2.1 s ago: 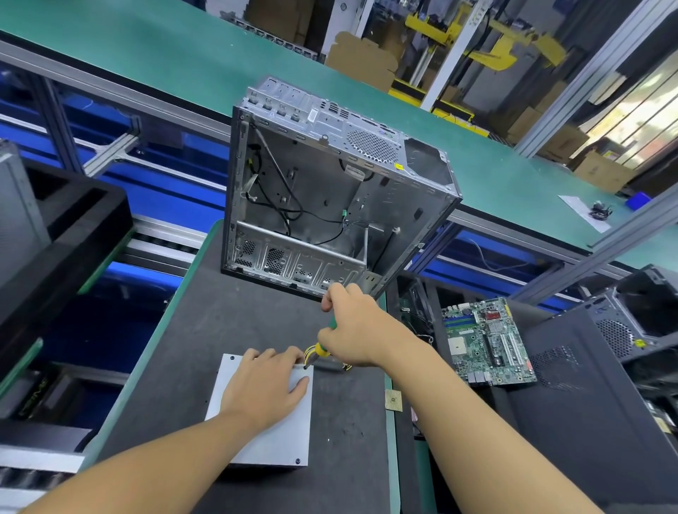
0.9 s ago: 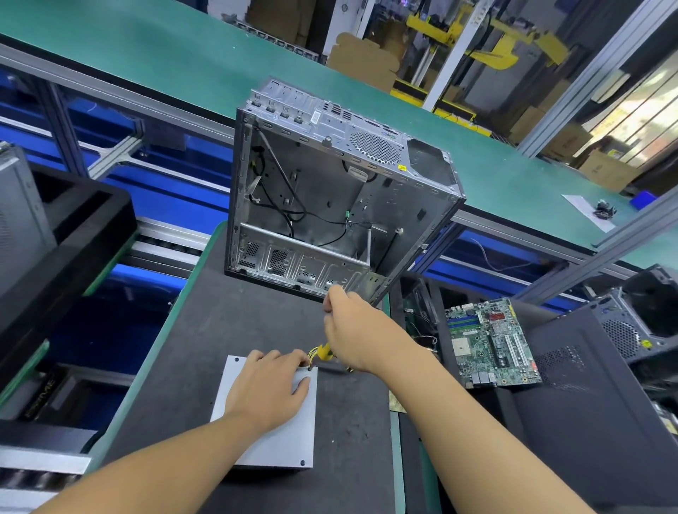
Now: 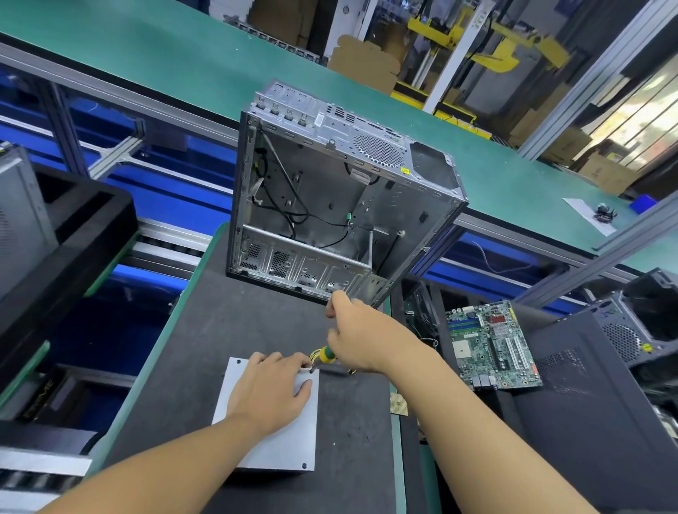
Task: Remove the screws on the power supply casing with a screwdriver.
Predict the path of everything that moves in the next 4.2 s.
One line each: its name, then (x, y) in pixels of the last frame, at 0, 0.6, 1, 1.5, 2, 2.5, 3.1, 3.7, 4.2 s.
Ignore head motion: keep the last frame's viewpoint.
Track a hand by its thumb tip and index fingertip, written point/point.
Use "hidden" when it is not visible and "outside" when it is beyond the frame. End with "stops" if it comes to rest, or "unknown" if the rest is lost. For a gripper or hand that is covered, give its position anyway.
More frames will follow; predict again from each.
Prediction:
right hand: (330, 327)/(333, 317) (330, 342)/(328, 321) (330, 326)/(331, 316) (332, 335)/(330, 311) (330, 339)/(330, 316) (323, 334)/(328, 312) (328, 317)/(332, 305) (320, 343)/(324, 313) (334, 340)/(327, 323)

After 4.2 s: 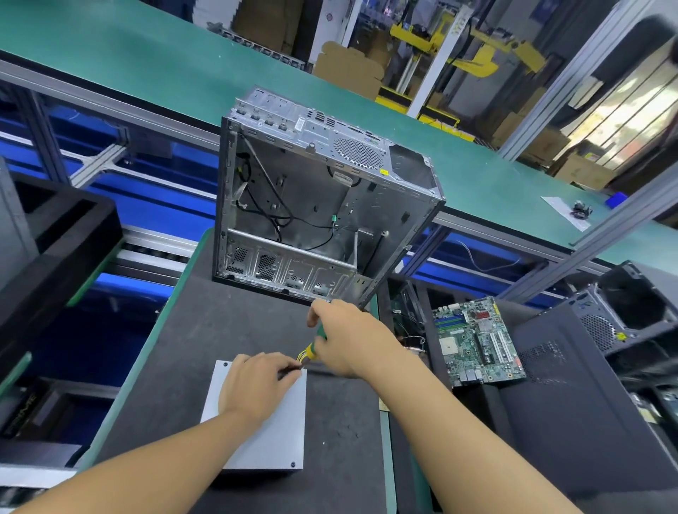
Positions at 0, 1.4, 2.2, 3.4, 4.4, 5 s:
green and yellow screwdriver: (312, 349) (528, 435) (363, 355) (346, 364) (335, 385) (336, 379)
gray power supply with yellow cables: (256, 418) (290, 375) (260, 407) (258, 377) (255, 391) (257, 392)
left hand: (298, 365)/(301, 364) (444, 396)/(432, 383) (305, 440)/(310, 380) (322, 411)/(319, 394) (320, 388)/(317, 385) (317, 390)/(314, 387)
right hand: (319, 338)/(312, 322) (540, 419)/(549, 420) (365, 338)/(378, 326) (350, 346)/(358, 340) (334, 360)/(347, 351) (333, 363)/(338, 350)

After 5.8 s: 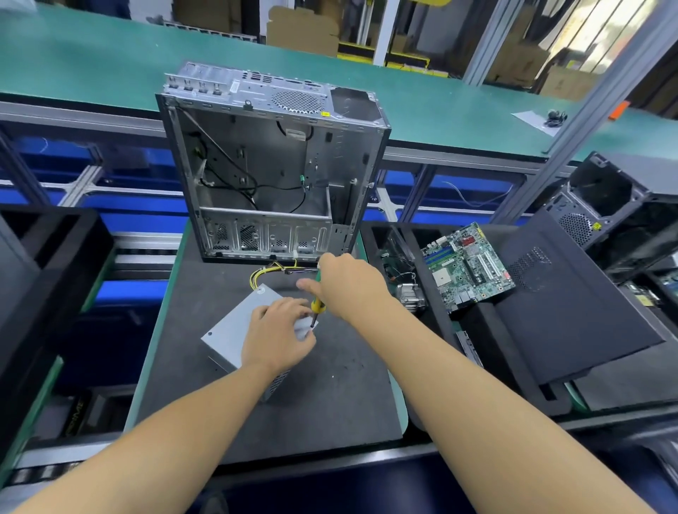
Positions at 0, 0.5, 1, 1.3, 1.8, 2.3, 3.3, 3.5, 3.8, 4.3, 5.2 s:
right hand: (301, 278)/(330, 274) (311, 267)/(317, 269) (310, 267)/(325, 265) (307, 282)/(321, 269) (311, 272)/(324, 265) (309, 264)/(325, 261) (307, 276)/(323, 270) (313, 268)/(316, 270) (307, 272)/(318, 264) (300, 268)/(316, 269) (296, 272)/(316, 263)

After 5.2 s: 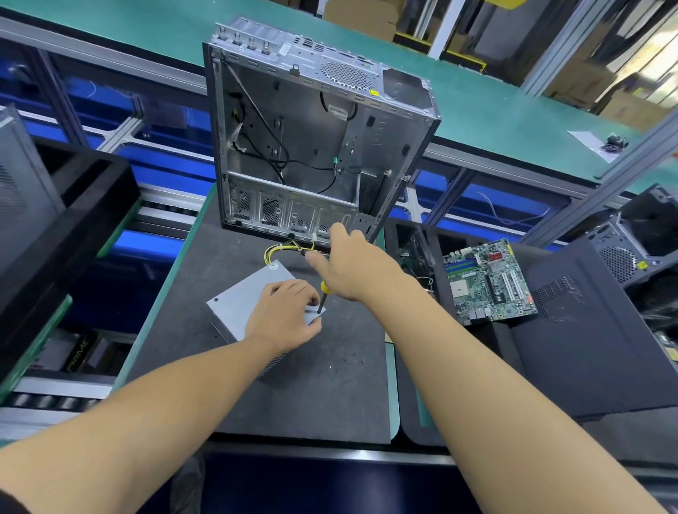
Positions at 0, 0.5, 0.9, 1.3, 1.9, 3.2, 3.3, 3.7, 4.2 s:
right hand: (314, 253)/(336, 248) (313, 248)/(337, 250) (313, 254)/(334, 253) (319, 263)/(333, 253) (323, 255)/(328, 250) (329, 259)/(330, 248) (323, 276)/(326, 254) (334, 271)/(328, 251) (337, 273)/(334, 253)

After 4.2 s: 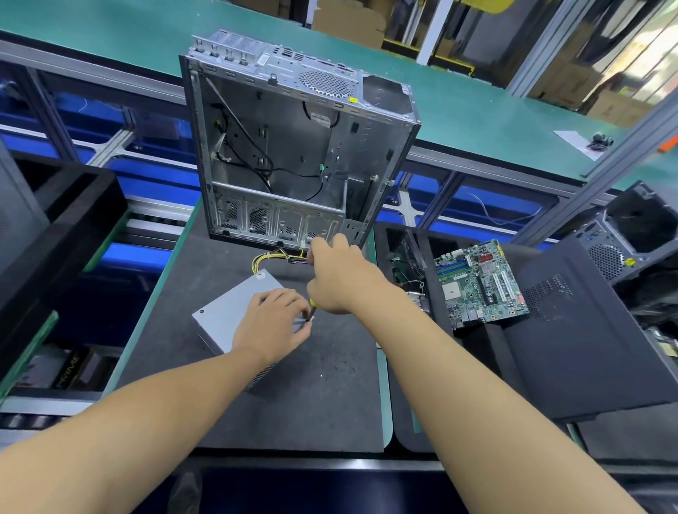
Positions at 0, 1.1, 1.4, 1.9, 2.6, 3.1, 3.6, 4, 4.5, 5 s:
green and yellow screwdriver: (312, 302) (315, 289) (308, 285) (337, 271) (486, 317) (461, 302) (372, 280) (346, 277) (327, 286) (326, 289)
gray power supply with yellow cables: (250, 323) (244, 314) (244, 314) (244, 308) (267, 315) (267, 315) (270, 321) (266, 311) stops
left hand: (309, 321)/(304, 318) (307, 321)/(306, 319) (306, 323)/(304, 323) (299, 306)/(301, 311) (433, 347)/(431, 356) (352, 347)/(358, 327) (302, 332)/(292, 296) (302, 305)/(289, 267) (305, 326)/(307, 328) (308, 330)/(300, 328)
right hand: (320, 280)/(318, 261) (317, 260)/(327, 253) (315, 268)/(311, 257) (340, 254)/(339, 250) (487, 294)/(489, 290) (462, 280)/(461, 277) (370, 259)/(372, 256) (344, 256)/(346, 252) (324, 266)/(326, 262) (323, 266)/(325, 263)

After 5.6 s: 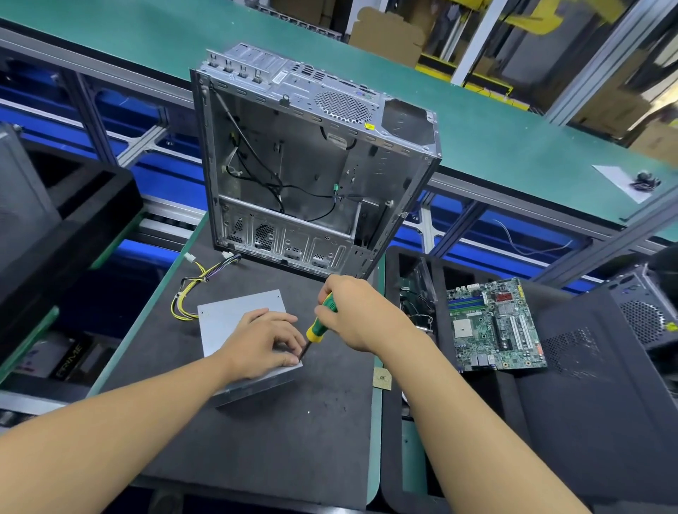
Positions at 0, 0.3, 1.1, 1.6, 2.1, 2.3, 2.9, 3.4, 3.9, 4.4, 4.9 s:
green and yellow screwdriver: (319, 327) (315, 335) (307, 339) (311, 339) (308, 338) (310, 331) (312, 331) (309, 329) (309, 337) stops
left hand: (297, 362)/(289, 360) (296, 360)/(294, 356) (295, 373)/(296, 351) (296, 378)/(292, 356) (295, 375)/(287, 355) (295, 375)/(291, 353) (296, 373)/(297, 349) (296, 374)/(288, 355) (295, 376)/(288, 356) (298, 376)/(288, 358) (296, 359)/(283, 355)
right hand: (318, 304)/(321, 298) (311, 313)/(327, 308) (297, 304)/(315, 306) (299, 300)/(320, 299) (298, 308)/(314, 301) (309, 321)/(311, 303) (299, 296)/(321, 294) (302, 294)/(310, 297) (308, 310)/(304, 301) (316, 322)/(302, 302) (309, 327)/(298, 309)

